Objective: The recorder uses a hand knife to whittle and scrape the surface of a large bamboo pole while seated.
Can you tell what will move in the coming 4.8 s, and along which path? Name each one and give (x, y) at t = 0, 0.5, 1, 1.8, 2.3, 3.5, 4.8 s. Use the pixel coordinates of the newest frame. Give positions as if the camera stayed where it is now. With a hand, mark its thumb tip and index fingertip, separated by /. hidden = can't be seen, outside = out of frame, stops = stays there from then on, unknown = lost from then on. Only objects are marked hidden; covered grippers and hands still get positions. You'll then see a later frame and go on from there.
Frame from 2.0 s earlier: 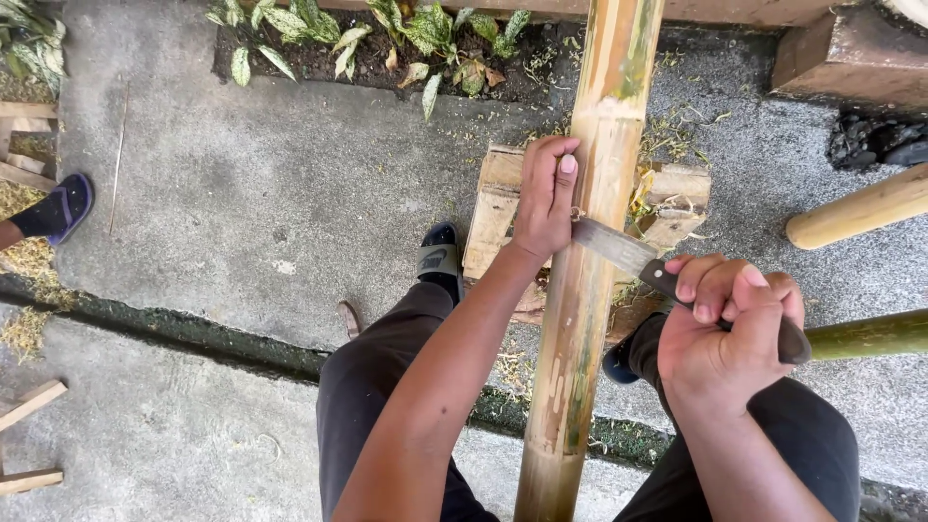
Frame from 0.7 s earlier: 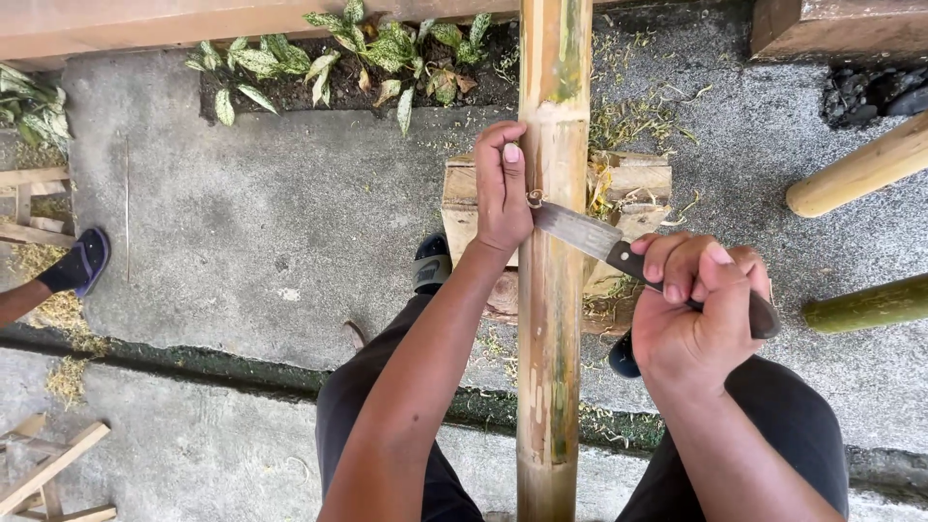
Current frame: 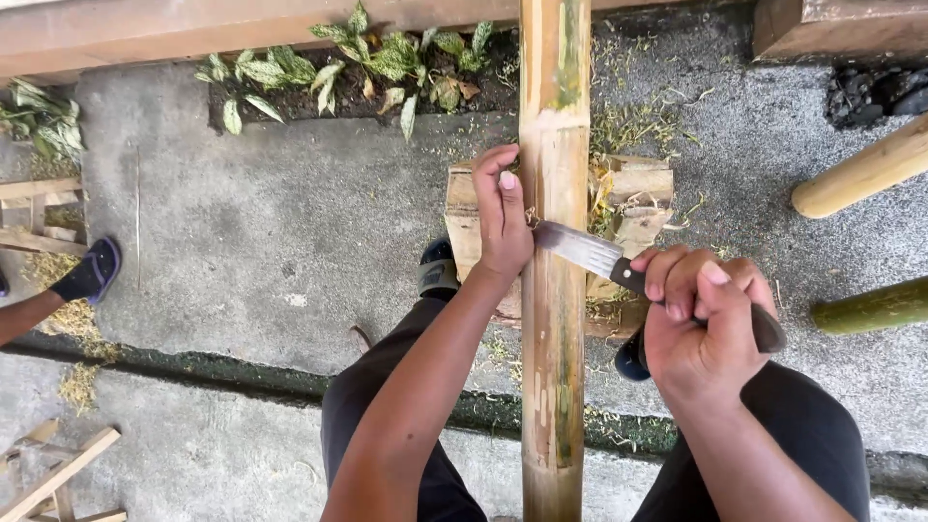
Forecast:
knife with dark wooden handle: (641, 280) (640, 260) (655, 276) (649, 235) (707, 218) (685, 234) (667, 417)
large scraped bamboo pole: (554, 261) (554, 264) (557, 260) (561, 274) (571, 262) (587, 235) (511, 292)
left hand: (509, 173)/(514, 151) (516, 135)/(518, 118) (517, 165)/(516, 143) (520, 219)/(488, 188) (613, 364)/(536, 312) (627, 279)/(533, 232) (482, 365)/(490, 371)
right hand: (716, 275)/(711, 316) (721, 248)/(706, 291) (744, 265)/(726, 308) (750, 244)/(695, 239) (824, 254)/(778, 226) (696, 269)/(684, 281) (681, 443)/(654, 430)

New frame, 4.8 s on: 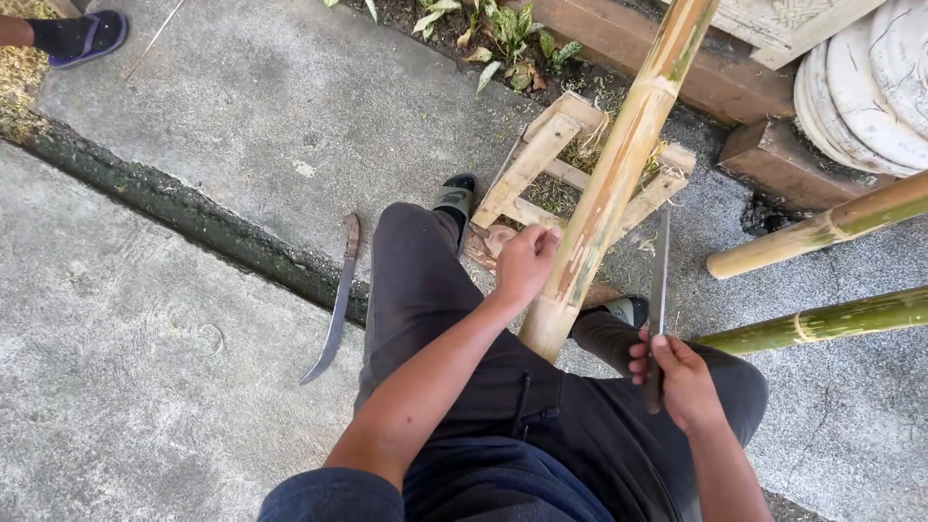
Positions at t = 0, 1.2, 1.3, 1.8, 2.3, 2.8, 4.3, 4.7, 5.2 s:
knife with dark wooden handle: (658, 319) (607, 335) (608, 338) (613, 338) (617, 337) (624, 322) (639, 275) (644, 251) (646, 240)
large scraped bamboo pole: (616, 177) (617, 198) (620, 201) (618, 210) (620, 208) (619, 212) (617, 210) stops
left hand: (556, 233)/(548, 250) (568, 267)/(568, 262) (568, 266)/(569, 262) (572, 263)/(570, 266) (572, 264)/(572, 263) (580, 249)/(574, 263) (592, 203)/(591, 216) (595, 182)/(595, 196) (598, 168)/(598, 186)
right hand: (665, 335)/(641, 335) (584, 340)/(622, 351) (585, 340)/(623, 352) (588, 337)/(625, 348) (587, 337)/(628, 353) (596, 322)/(635, 339) (611, 273)/(647, 290) (615, 251)/(653, 268) (619, 238)/(657, 255)

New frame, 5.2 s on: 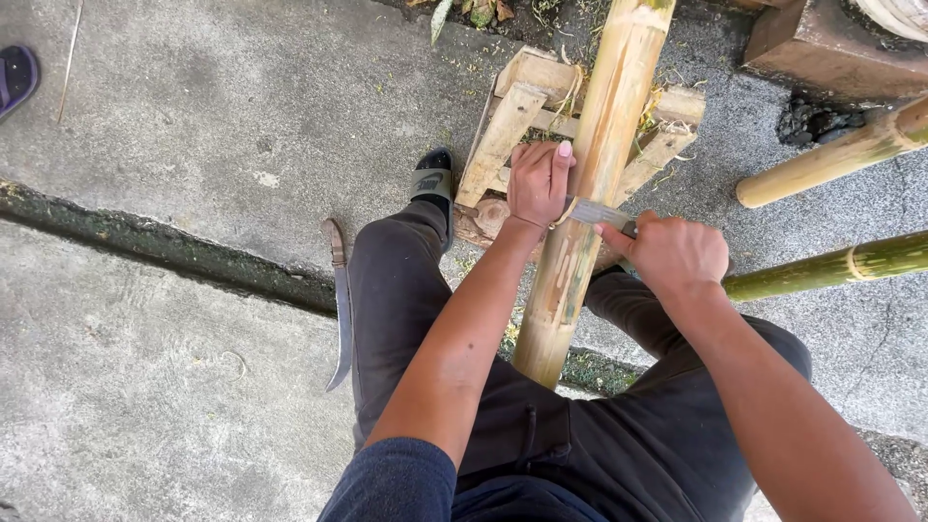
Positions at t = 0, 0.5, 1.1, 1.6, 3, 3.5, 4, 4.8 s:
knife with dark wooden handle: (635, 228) (641, 216) (647, 186) (657, 161) (669, 78) (663, 96) (665, 83) (632, 302)
large scraped bamboo pole: (594, 186) (592, 186) (586, 188) (590, 187) hidden (576, 196) (586, 194) (595, 153)
left hand: (566, 143)/(570, 161) (572, 132)/(576, 149) (580, 99)/(579, 113) (588, 72)/(586, 93) unknown
right hand: (600, 231)/(650, 242) (604, 222)/(658, 234) (612, 188)/(665, 202) (619, 162)/(673, 179) (634, 84)/(689, 101) (627, 95)/(676, 118) (668, 100)/(671, 155) (598, 301)/(647, 318)

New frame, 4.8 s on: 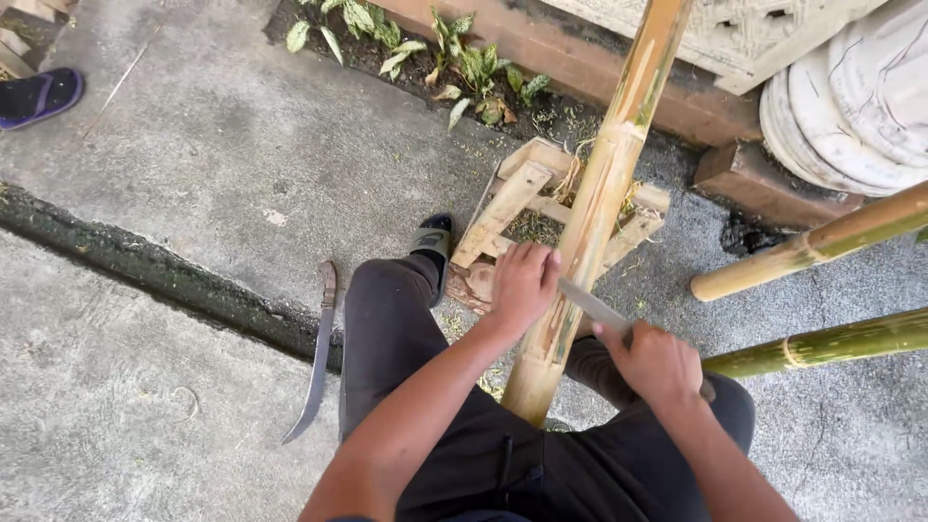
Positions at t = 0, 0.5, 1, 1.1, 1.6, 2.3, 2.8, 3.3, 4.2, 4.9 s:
knife with dark wooden handle: (628, 332) (640, 287) (647, 270) (649, 267) (654, 250) (657, 232) (661, 219) (661, 196) (652, 251) (654, 236)
large scraped bamboo pole: (594, 215) (595, 224) (592, 235) (592, 240) (586, 248) (583, 253) (584, 258) (579, 265) stops
left hand: (557, 259)/(552, 261) (576, 215)/(578, 207) (576, 201)/(579, 194) (578, 197)/(581, 190) (581, 180)/(584, 176) (582, 164)/(585, 162) (587, 152)/(590, 151) (589, 132)/(593, 131) (578, 184)/(580, 176) (580, 167)/(582, 160)
right hand: (600, 328)/(639, 348) (594, 281)/(644, 304) (601, 267)/(649, 290) (602, 264)/(649, 288) (605, 244)/(653, 270) (608, 228)/(658, 252) (612, 217)/(662, 242) (612, 197)/(666, 222) (602, 248)/(654, 268) (605, 234)/(656, 255)

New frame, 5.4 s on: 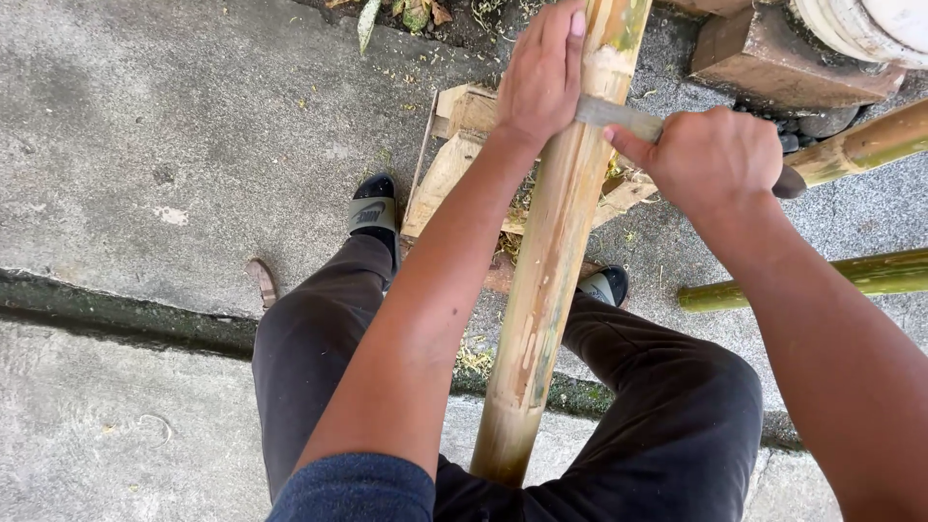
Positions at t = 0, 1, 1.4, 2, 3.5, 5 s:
knife with dark wooden handle: (679, 138) (677, 197) (687, 125) (652, 260) (682, 170) (649, 281)
left hand: (579, 23)/(580, 14) (572, 89)/(574, 72) unknown
right hand: (615, 146)/(686, 173) (609, 202)/(676, 222) (627, 129)/(699, 164) (584, 266)/(658, 275) (614, 180)/(696, 210) (579, 285)/(649, 296)

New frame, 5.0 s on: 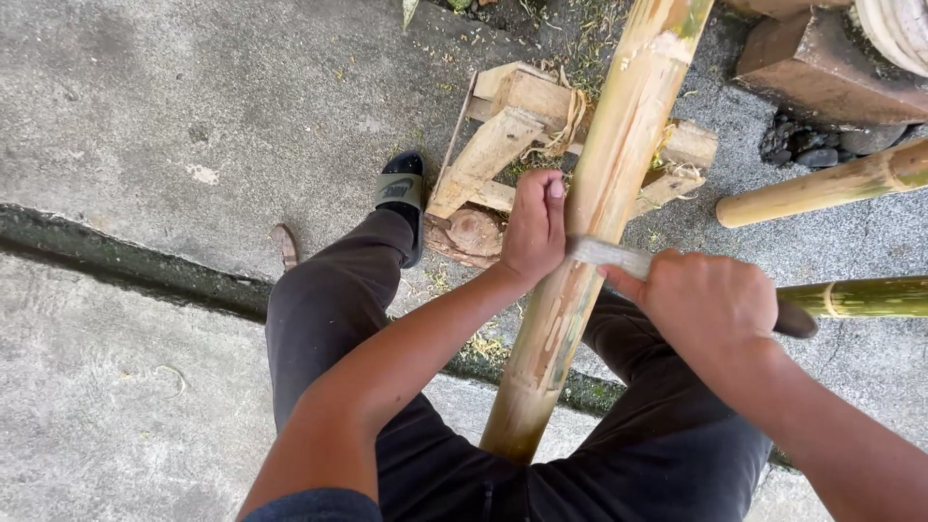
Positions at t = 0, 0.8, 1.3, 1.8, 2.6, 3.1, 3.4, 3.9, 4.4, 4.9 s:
knife with dark wooden handle: (679, 276) (700, 198) (710, 173) (710, 234) (686, 233) (692, 218) (691, 229) (696, 212) (730, 48) (687, 286)
large scraped bamboo pole: (592, 235) (583, 234) (583, 224) (592, 224) (598, 221) (599, 220) (595, 214) (594, 219) (577, 236) (587, 240)
left hand: (558, 183)/(557, 172) (586, 96)/(588, 87) (589, 79)/(591, 67) (613, 275)/(561, 215) (600, 239)/(572, 186) (609, 235)/(578, 178) (603, 245)/(570, 189) (614, 234)/(578, 173) (660, 68)/outside (550, 315)/(520, 318)
right hand: (605, 274)/(677, 291) (630, 207)/(710, 243) (641, 184)/(712, 220) (723, 226)/(687, 282) (622, 232)/(690, 254) (627, 229)/(702, 253) (623, 233)/(694, 250) (626, 221)/(697, 240) (716, 77)/(758, 146) (684, 259)/(677, 290)

